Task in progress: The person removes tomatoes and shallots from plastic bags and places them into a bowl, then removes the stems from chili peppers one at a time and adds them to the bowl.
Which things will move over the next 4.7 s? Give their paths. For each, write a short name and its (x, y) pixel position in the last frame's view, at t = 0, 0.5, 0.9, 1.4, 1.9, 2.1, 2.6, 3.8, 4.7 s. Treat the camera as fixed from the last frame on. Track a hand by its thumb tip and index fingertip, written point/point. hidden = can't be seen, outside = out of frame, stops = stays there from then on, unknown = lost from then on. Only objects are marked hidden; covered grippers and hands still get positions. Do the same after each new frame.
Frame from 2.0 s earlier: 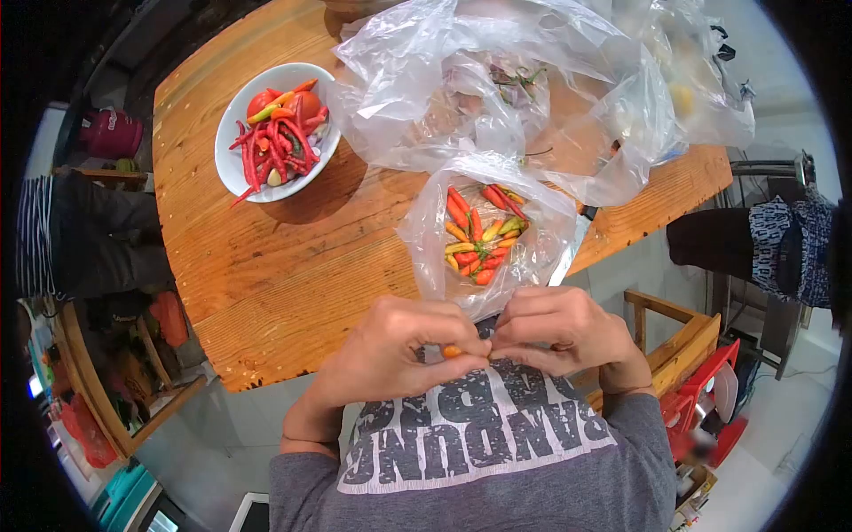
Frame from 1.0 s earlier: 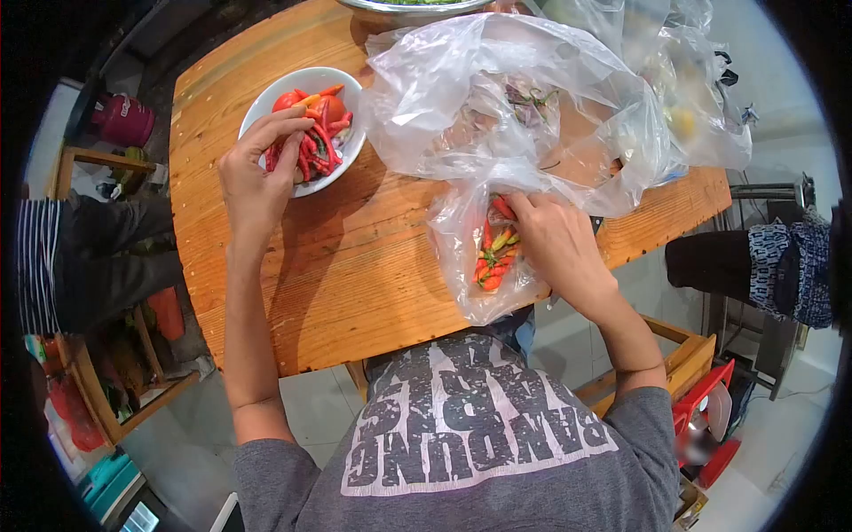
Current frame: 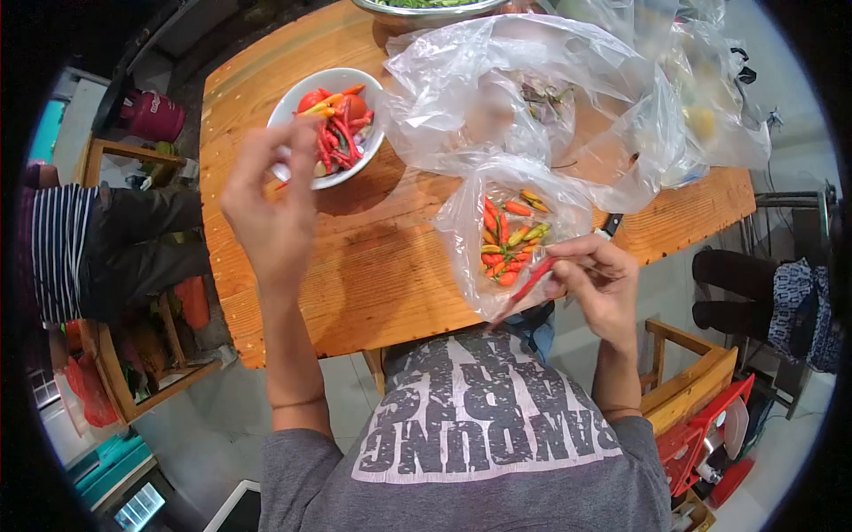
long dark red chili: (530, 283) (495, 315) (497, 317) (304, 170) (306, 153) stops
left hand: (311, 141)/(318, 128) (493, 309)/(499, 289) (498, 305)/(502, 289) (337, 150)/(340, 135) (364, 162)/(390, 127) (525, 340)/(534, 294) (499, 269)/(503, 235) (468, 257)/(501, 186) (436, 251)/(424, 222)
right hand: (552, 270)/(546, 250) (512, 300)/(512, 285) (513, 299)/(511, 286) (625, 161)/(629, 142) (549, 263)/(538, 244) (557, 286)/(557, 270) (557, 251)/(556, 214) (524, 245)/(532, 235) (552, 239)/(553, 235)

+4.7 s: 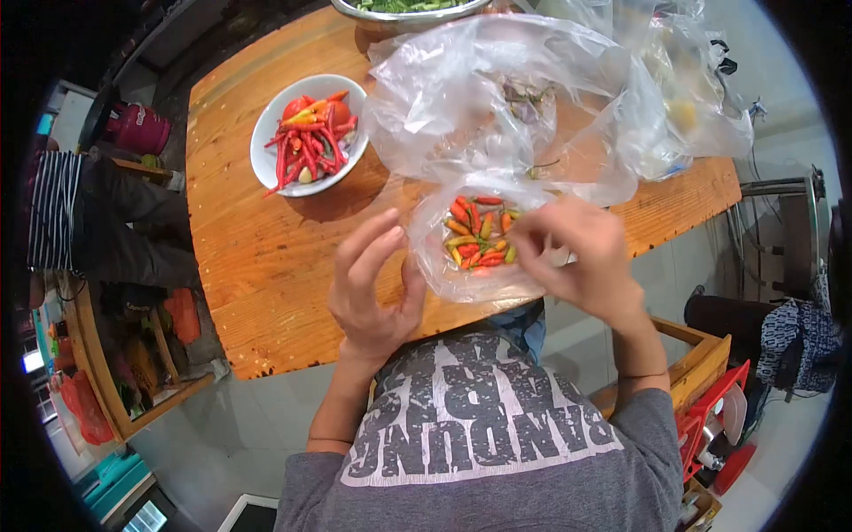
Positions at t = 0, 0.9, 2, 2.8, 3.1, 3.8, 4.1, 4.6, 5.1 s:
small clear plastic bag of chilies: (479, 239) (486, 240) (488, 236) stops
small yellow-green chili: hidden (514, 255) (495, 340) hidden hidden (300, 132) stops
small yellow-green chili: hidden hidden (518, 218) (518, 218) (518, 218) (524, 223) (487, 301) (482, 326) (479, 348)
left hand: (412, 256)/(397, 229) (472, 296)/(476, 246) (483, 352)/(490, 337) (348, 207)/(355, 194) (311, 147)/(323, 126) (490, 273)/(497, 236) (502, 307)/(503, 286) (477, 334)/(479, 318) (466, 354)/(473, 341)
right hand: (528, 239)/(529, 235) (533, 261)/(526, 244) (510, 349)/(507, 332) (557, 192)/(554, 178) (550, 205)/(543, 190) (545, 232)/(544, 213) (516, 305)/(518, 292) (496, 332)/(496, 321) (492, 350)/(494, 339)

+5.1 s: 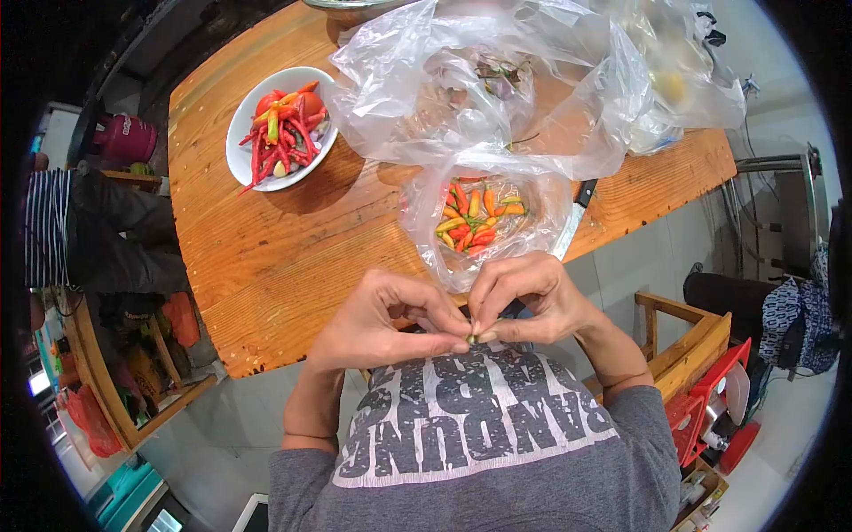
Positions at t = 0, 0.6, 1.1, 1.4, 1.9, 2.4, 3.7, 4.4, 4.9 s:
small clear plastic bag of chilies: (479, 219) (479, 219) (479, 219) (477, 220) (470, 203) (469, 200) (475, 227) (463, 223) (454, 218)
small yellow-green chili: (470, 339) (352, 201) (277, 108) stops
long bright red chili: hidden hidden hidden hidden hidden hidden hidden (406, 229) (485, 242)
left hand: (456, 347)/(462, 332) (270, 118)/(277, 104) (260, 133)/(241, 104) (271, 119)/(264, 103) (422, 211)/(447, 154) (425, 217)/(462, 128) (396, 280)/(424, 183) (383, 261)/(398, 160) (431, 238)/(428, 177)
right hand: (484, 341)/(485, 330) (562, 123)/(549, 94) (582, 231)/(585, 234) (556, 223)/(544, 211) (511, 187)/(495, 157) (490, 193)/(487, 165) (442, 261)/(433, 241) (428, 252)/(424, 233) (525, 247)/(525, 237)

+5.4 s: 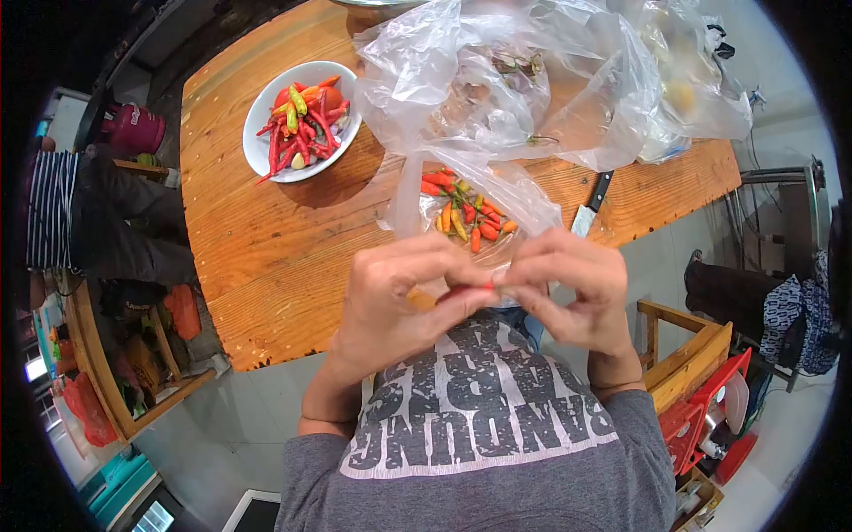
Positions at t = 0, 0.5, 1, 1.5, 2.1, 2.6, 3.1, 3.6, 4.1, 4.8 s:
long bright red chili: (485, 285) (410, 216) (346, 160) (299, 120) stops
small orange-red chili: hidden hidden hidden hidden (464, 331) (252, 103) hidden hidden hidden hidden
small red chili: hidden hidden hidden hidden hidden hidden hidden (477, 259) (467, 281) (260, 128)
left hand: (483, 297)/(487, 281) (400, 275)/(398, 250) (290, 128)/(309, 98) (430, 235)/(434, 196) (462, 345)/(463, 322) (251, 107)/(260, 88) (283, 123)/(294, 96) (472, 275)/(474, 246) (476, 288)/(478, 267) (269, 126)/(267, 102)
right hand: (507, 293)/(505, 276) (568, 220)/(567, 212) (475, 244)/(459, 235) (480, 220)/(464, 193) (492, 328)/(487, 318) (546, 85)/(532, 65) (461, 198)/(464, 187) (499, 266)/(494, 249) (505, 283)/(504, 271) (524, 105)/(522, 90)

